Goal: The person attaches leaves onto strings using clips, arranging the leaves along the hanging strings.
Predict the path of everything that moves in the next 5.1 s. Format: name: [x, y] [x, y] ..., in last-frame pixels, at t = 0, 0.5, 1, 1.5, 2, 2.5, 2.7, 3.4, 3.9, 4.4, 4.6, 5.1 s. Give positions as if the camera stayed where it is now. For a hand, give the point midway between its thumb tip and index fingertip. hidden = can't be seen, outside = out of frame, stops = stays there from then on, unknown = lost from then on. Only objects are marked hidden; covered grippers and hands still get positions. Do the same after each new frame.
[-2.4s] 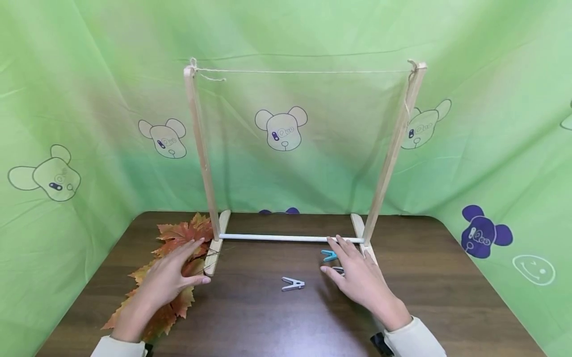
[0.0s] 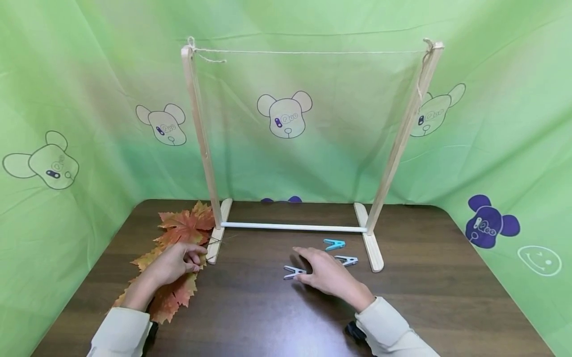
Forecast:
orange-red maple leaf: [167, 284] [167, 284] [167, 284] [167, 284] [167, 284] [167, 284] [167, 283] [169, 286] [172, 285] [176, 280] [180, 276] [187, 266]
pale lavender clothespin: [294, 273] [294, 273] [294, 273] [294, 273] [293, 272] [291, 272] [291, 271] [292, 266] [291, 263] [291, 254] [294, 250] [296, 237]
left hand: [217, 261] [215, 260] [215, 259] [215, 259] [215, 260] [216, 261] [216, 261] [217, 261] [219, 254] [224, 244] [226, 240] [234, 227]
right hand: [309, 262] [305, 266] [303, 270] [304, 272] [305, 273] [304, 275] [305, 274] [306, 268] [305, 265] [302, 255] [303, 250] [305, 238]

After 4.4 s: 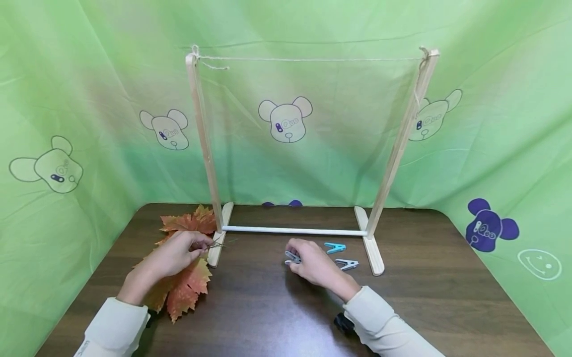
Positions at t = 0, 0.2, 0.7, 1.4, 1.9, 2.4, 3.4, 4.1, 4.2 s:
orange-red maple leaf: [180, 281] [184, 277] [192, 267] [207, 246] [218, 225] [229, 198] [236, 166] [236, 157] [236, 155]
pale lavender clothespin: [292, 258] [294, 253] [297, 240] [302, 223] [306, 210] [308, 201] [308, 191] [307, 165] [305, 160]
left hand: [225, 247] [227, 243] [235, 231] [245, 203] [247, 180] [251, 155] [249, 119] [250, 110] [250, 110]
right hand: [303, 259] [304, 254] [306, 241] [310, 224] [316, 209] [319, 202] [321, 193] [320, 165] [319, 162]

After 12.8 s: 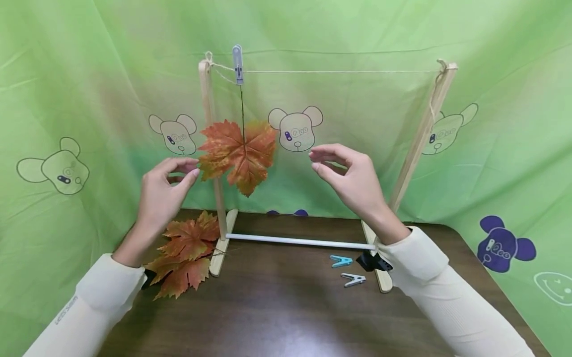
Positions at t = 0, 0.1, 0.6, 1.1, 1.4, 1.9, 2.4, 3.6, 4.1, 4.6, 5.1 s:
left hand: [215, 166] [213, 170] [212, 188] [213, 207] [215, 214] [219, 224] [224, 235] [235, 248] [233, 250] [229, 249] [228, 247]
right hand: [327, 158] [329, 164] [342, 183] [354, 197] [359, 204] [364, 212] [365, 221] [358, 252] [354, 252] stops

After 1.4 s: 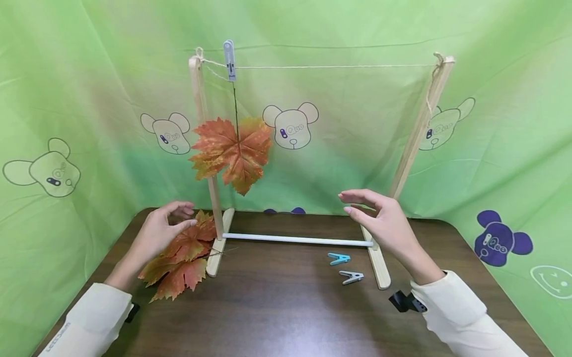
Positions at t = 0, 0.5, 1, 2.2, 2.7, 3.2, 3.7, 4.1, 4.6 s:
left hand: [210, 213] [215, 224] [220, 234] [232, 248] [230, 250] [226, 249] [225, 247] stops
right hand: [356, 201] [361, 209] [362, 218] [355, 249] [352, 249] [351, 252] [351, 252] [348, 254] [346, 260]

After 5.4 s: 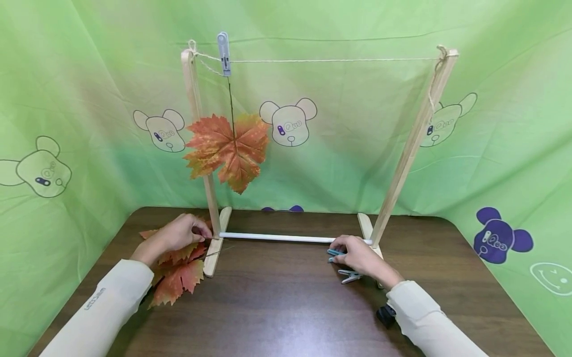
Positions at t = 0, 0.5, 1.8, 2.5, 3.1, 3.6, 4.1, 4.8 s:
orange-red maple leaf: [173, 243] [170, 246] [178, 261] [200, 256] [226, 251] [247, 248] [271, 233] [291, 210]
turquoise clothespin: [337, 255] [335, 245] [335, 233] [335, 228] [336, 221] [337, 214] [340, 200] [344, 180]
left hand: [222, 239] [223, 235] [239, 241] [258, 231] [275, 219] [287, 208] [302, 193] [316, 169]
right hand: [345, 257] [347, 245] [348, 232] [348, 228] [349, 220] [351, 213] [354, 196] [358, 175]

